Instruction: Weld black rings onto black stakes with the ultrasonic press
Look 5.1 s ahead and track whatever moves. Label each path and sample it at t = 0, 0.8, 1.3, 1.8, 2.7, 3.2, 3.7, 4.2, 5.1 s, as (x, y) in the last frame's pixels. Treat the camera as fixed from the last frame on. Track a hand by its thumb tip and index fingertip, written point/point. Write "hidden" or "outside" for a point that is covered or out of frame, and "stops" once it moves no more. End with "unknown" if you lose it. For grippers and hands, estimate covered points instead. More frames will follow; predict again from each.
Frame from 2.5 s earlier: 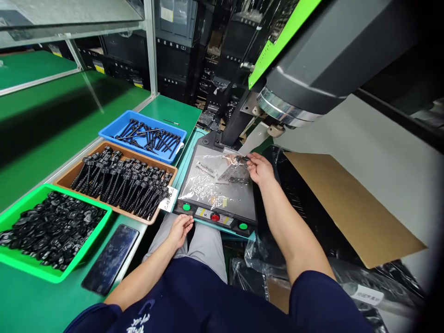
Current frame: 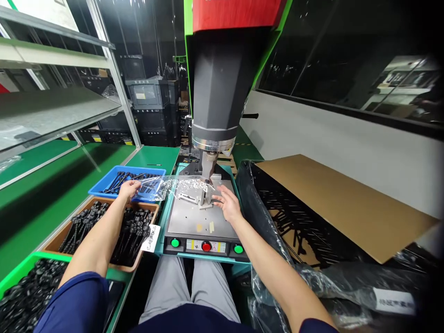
left hand: (145, 182)/(141, 184) (142, 187)/(135, 185) (138, 186)/(134, 188) (155, 193)/(154, 192) (185, 248)/(186, 257) (208, 227)/(207, 232) (198, 193)/(202, 197) (202, 187)/(201, 190) (201, 185)/(200, 186)
right hand: (221, 192)/(221, 186) (219, 196)/(218, 188) (220, 197)/(219, 189) (233, 220)/(234, 216) (225, 257)/(223, 258) unknown

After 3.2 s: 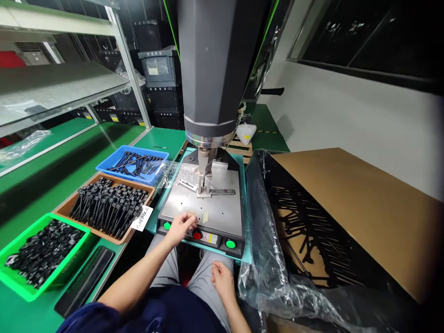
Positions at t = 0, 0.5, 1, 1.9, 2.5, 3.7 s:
clear plastic film: (179, 176) (179, 176) (180, 173) (172, 170) (171, 178) (171, 178)
black stake with ring: hidden hidden hidden (206, 170) (205, 218) hidden
left hand: (197, 216)/(196, 220) (192, 180)/(198, 184) (197, 174)/(195, 177) (194, 172)/(193, 173) (194, 211)/(194, 206) (105, 216)/(107, 213)

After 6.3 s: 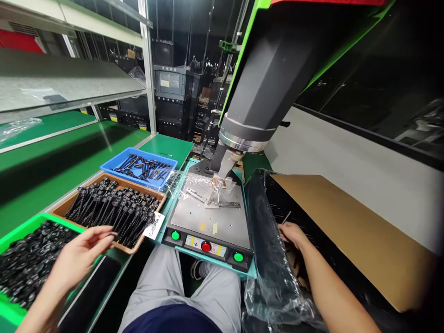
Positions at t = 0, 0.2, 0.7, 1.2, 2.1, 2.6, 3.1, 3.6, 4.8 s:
black ring: (113, 235) (158, 231) (206, 238) (206, 237) (199, 225) (223, 232) (226, 221) (227, 192) (223, 181)
black stake: (286, 219) (302, 208) (223, 256) (220, 251) (209, 240) (223, 251) (224, 236) (226, 197) (221, 187)
left hand: (116, 239)/(114, 232) (159, 234)/(158, 229) (205, 239)/(200, 236) (204, 240)/(201, 237) (199, 229)/(197, 225) (220, 226)/(218, 221) (217, 197)/(214, 198) stops
right hand: (281, 209)/(285, 219) (282, 210)/(285, 214) (213, 249)/(214, 248) (212, 248)/(215, 247) (226, 246)/(213, 239) (225, 234)/(220, 232) (226, 220)/(227, 219) (223, 195)/(224, 190) (219, 183)/(220, 178)

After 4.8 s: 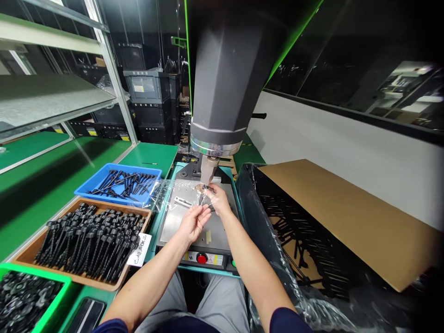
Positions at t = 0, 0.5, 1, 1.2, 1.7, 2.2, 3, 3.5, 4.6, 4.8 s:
left hand: (202, 207)/(200, 208) (201, 206)/(199, 207) (200, 204)/(198, 204) (200, 205)/(199, 205) (188, 228)/(185, 228) (167, 251)/(161, 236) (170, 249)/(165, 237) (209, 204)/(208, 205) (202, 206)/(196, 194) (200, 207)/(195, 194)
right hand: (204, 190)/(205, 184) (218, 203)/(214, 202) (217, 220)/(213, 220) (218, 222)/(214, 221) (226, 233)/(222, 232) (235, 263)/(249, 249) (237, 264)/(250, 249) (236, 264)/(250, 250) (204, 192)/(206, 185) (203, 188)/(202, 184)

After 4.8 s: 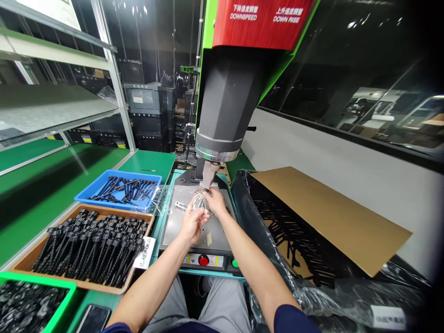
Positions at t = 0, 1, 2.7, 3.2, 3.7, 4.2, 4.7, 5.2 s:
black ring: (206, 191) (228, 240) hidden hidden hidden hidden hidden hidden
black stake: (206, 197) (218, 249) hidden hidden hidden hidden hidden hidden
black ring: hidden hidden hidden hidden (53, 280) (150, 223) (200, 233) (203, 238)
black stake: hidden hidden hidden hidden hidden (238, 232) (206, 247) (211, 258)
left hand: (205, 208)/(198, 197) (221, 259)/(221, 246) (15, 303)/(13, 299) outside (58, 285)/(56, 273) (148, 230)/(148, 224) (198, 236)/(199, 230) (200, 239)/(202, 235)
right hand: (205, 192)/(203, 189) (221, 242)/(228, 238) unknown

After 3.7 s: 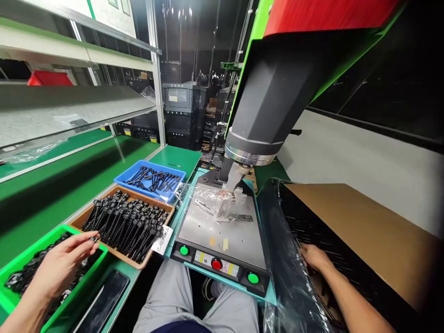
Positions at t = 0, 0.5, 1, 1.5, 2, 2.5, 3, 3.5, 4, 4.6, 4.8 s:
black ring: (95, 239) (171, 212) (218, 234) (220, 239) (229, 248) (240, 251) (237, 234) (231, 199) (230, 195) stops
black stake: hidden (262, 243) (222, 249) (226, 262) (227, 276) (239, 276) (233, 254) (229, 205) stops
left hand: (98, 243)/(97, 234) (169, 218)/(169, 213) (216, 236)/(217, 230) (218, 239)/(220, 236) (231, 256)/(232, 249) (224, 222)/(221, 221) (219, 220)/(215, 217) (214, 214)/(212, 210) (214, 212)/(211, 209) (211, 212)/(207, 206) (213, 208)/(208, 200)
right hand: (295, 234)/(298, 243) (255, 244)/(251, 238) (220, 254)/(213, 254) (223, 257)/(213, 257) (231, 248)/(221, 249) (245, 250)/(236, 247) (240, 233)/(235, 231) (229, 203)/(230, 198) (227, 194)/(229, 190) (245, 193)/(238, 194) (239, 189)/(239, 191)

